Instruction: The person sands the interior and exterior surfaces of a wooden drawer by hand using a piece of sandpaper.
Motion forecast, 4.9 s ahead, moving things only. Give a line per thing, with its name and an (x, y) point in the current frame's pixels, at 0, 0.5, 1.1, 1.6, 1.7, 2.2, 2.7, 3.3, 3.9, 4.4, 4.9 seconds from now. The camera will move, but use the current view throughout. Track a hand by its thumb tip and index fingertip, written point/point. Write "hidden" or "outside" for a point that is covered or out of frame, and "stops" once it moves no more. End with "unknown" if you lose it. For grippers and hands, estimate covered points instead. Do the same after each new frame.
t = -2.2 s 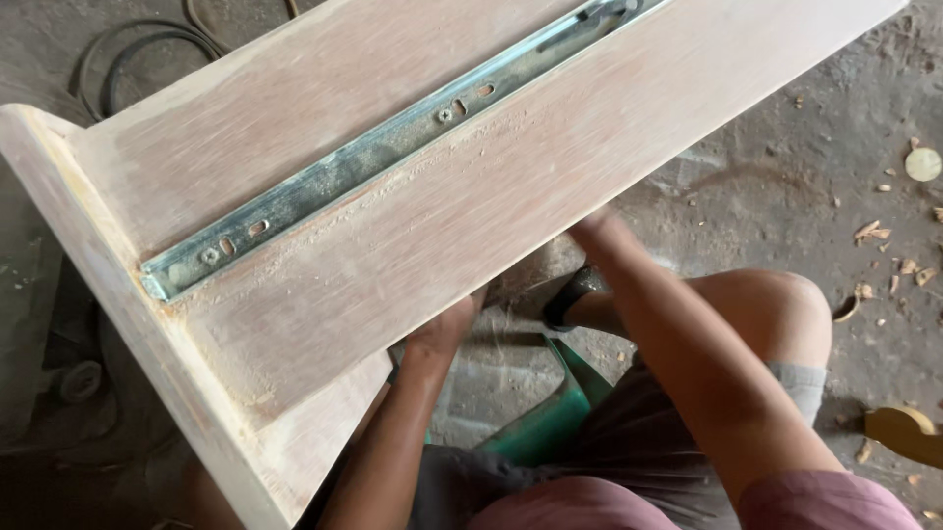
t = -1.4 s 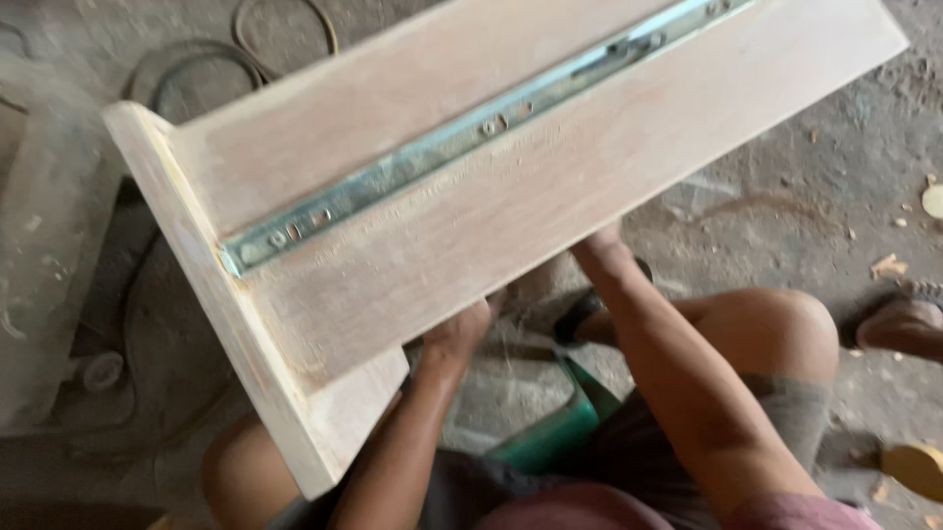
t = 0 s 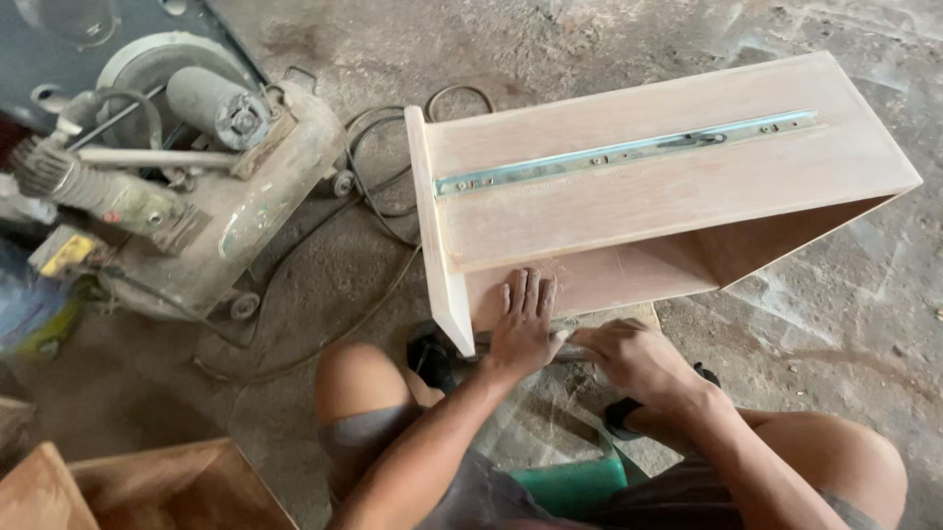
wooden drawer with metal slide rail: (634, 206) (634, 206) (634, 206) (634, 206) (634, 206) (634, 206) (634, 206) (546, 215) (543, 217) (526, 212) (511, 228)
folded piece of sandpaper: (560, 330) (568, 344) (577, 357) (574, 343) (577, 340) (569, 350) (553, 306) (623, 267) (562, 293) (609, 266) (609, 253)
left hand: (566, 328)/(550, 284) (573, 362)/(565, 319) (568, 365)/(564, 350) (579, 367)/(578, 354) (577, 361)/(580, 365) (575, 360)/(566, 372) (556, 312)/(565, 306) (611, 290)/(630, 267) (579, 313)/(591, 288) (610, 289)/(631, 267) (616, 264)/(627, 244)
right hand: (590, 343)/(574, 335) (598, 356)/(588, 335) (587, 371)/(575, 351) (583, 360)/(583, 338) (586, 359)/(590, 333) (595, 354)/(592, 340) (610, 330)/(625, 308) (698, 226)/(709, 231) (712, 220)/(722, 231) (708, 230)/(717, 241) (702, 239)/(713, 249)

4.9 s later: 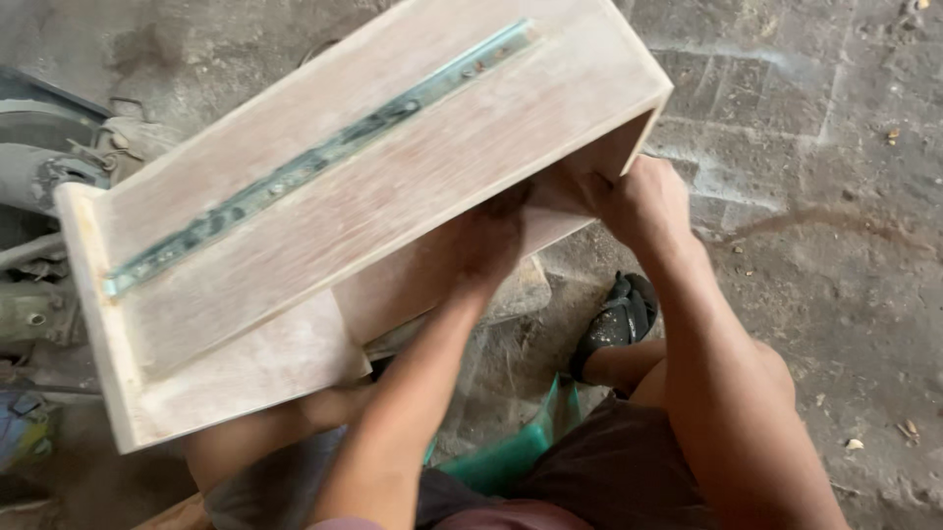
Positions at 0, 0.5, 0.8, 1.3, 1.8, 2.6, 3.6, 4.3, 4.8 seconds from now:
wooden drawer with metal slide rail: (361, 221) (414, 188) (414, 188) (428, 205) (425, 176) (384, 231) (402, 221) stops
folded piece of sandpaper: (508, 202) (418, 340) (411, 317) (463, 276) (459, 270) (440, 262) (390, 240) (408, 155) (393, 214)
left hand: (519, 213)/(527, 186) (422, 362)/(410, 349) (336, 398)/(272, 401) (301, 316)/(304, 329) (260, 229)/(255, 217) (265, 304)/(228, 288) (275, 248)/(274, 226) (279, 242)/(271, 215) (281, 238)/(268, 211)
right hand: (589, 167)/(609, 173) (426, 377)/(404, 322) (415, 336)/(404, 321) (455, 293)/(434, 273) (450, 279)/(443, 261) (451, 296)/(427, 269) (397, 227)/(370, 204) (404, 208)/(381, 187) (400, 207)/(378, 190)

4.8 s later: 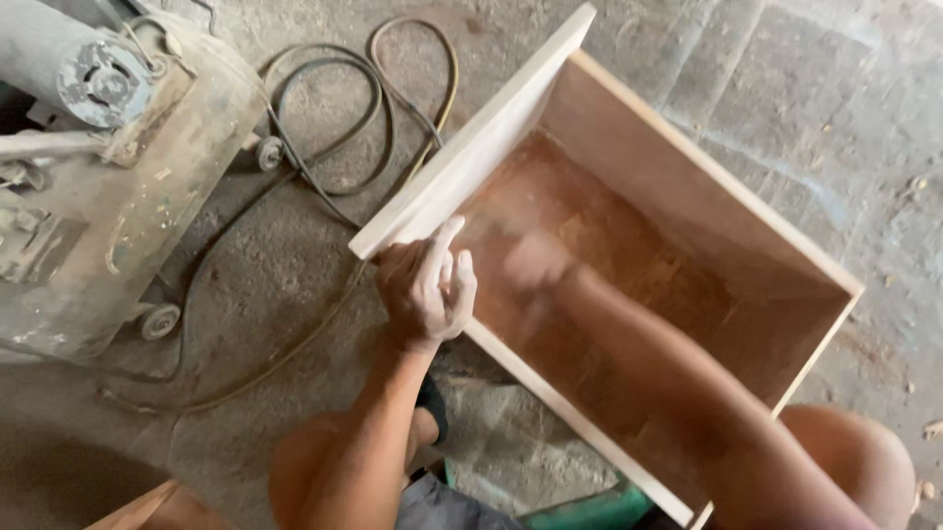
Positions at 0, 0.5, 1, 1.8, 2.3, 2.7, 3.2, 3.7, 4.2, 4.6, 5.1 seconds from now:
wooden drawer with metal slide rail: (607, 272) (611, 263) (614, 263) (605, 270) (621, 278) (612, 278) (617, 270) (611, 261) (609, 257) (609, 259) (602, 253)
folded piece of sandpaper: (498, 231) (527, 186) (534, 174) (482, 106) (529, 262) (518, 242) (535, 186) (524, 245) (493, 261) (490, 223) (459, 227)
left hand: (461, 248)/(455, 211) (465, 244)/(459, 209) (468, 243)/(463, 216) (352, 233)/(349, 172) (492, 224)/(473, 251) (486, 227)/(461, 264) (488, 231)/(465, 265) (483, 228)/(459, 264) (474, 226)/(455, 261) (448, 235)/(454, 262) (452, 233)/(454, 261)
right hand: (508, 226)/(491, 201) (498, 202)/(480, 180) (491, 201)/(472, 183) (451, 178)/(435, 140) (518, 269)/(506, 244) (525, 235)/(513, 208) (511, 225)/(501, 195) (526, 224)/(519, 193) (486, 251)/(481, 229) (487, 227)/(483, 211) (457, 249)/(449, 231)

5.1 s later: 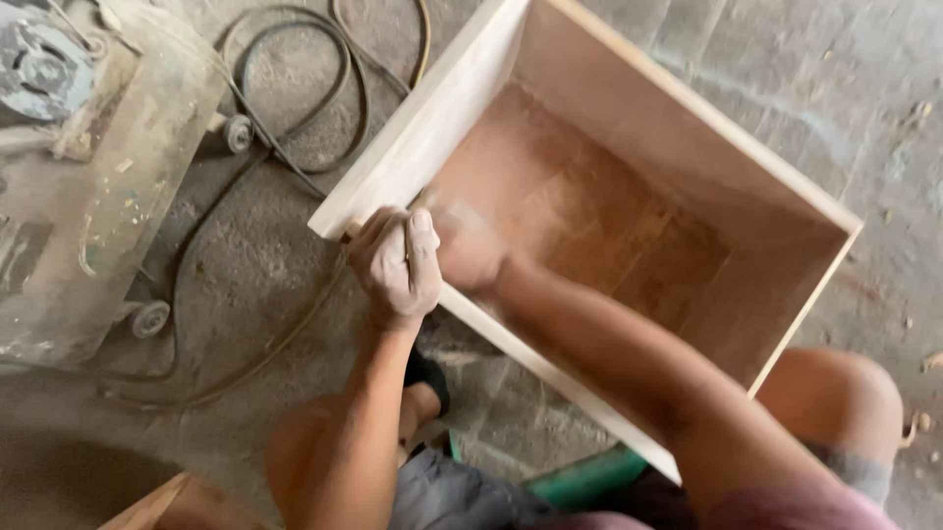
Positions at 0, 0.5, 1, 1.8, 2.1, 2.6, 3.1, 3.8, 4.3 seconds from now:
wooden drawer with metal slide rail: (582, 228) (586, 233) (583, 230) (591, 249) (607, 233) (599, 242) (589, 245) (599, 258) (580, 261)
folded piece of sandpaper: (436, 209) (469, 185) (461, 165) (464, 195) (503, 164) (450, 207) (528, 283) (509, 165) (493, 154)
left hand: (421, 219)/(427, 247) (431, 217)/(431, 251) (434, 211)/(427, 246) (425, 223)/(423, 255) (411, 223)/(420, 249) (419, 228)/(423, 256) (423, 224)/(419, 255) (444, 219)/(434, 251) (450, 216)/(436, 248)
right hand: (436, 232)/(426, 214) (469, 201)/(457, 185) (463, 193)/(448, 174) (459, 220)/(452, 202) (488, 205)/(459, 187) (443, 233)/(425, 208) (536, 318)/(531, 314) (501, 181)/(490, 168) (468, 190)/(466, 168)

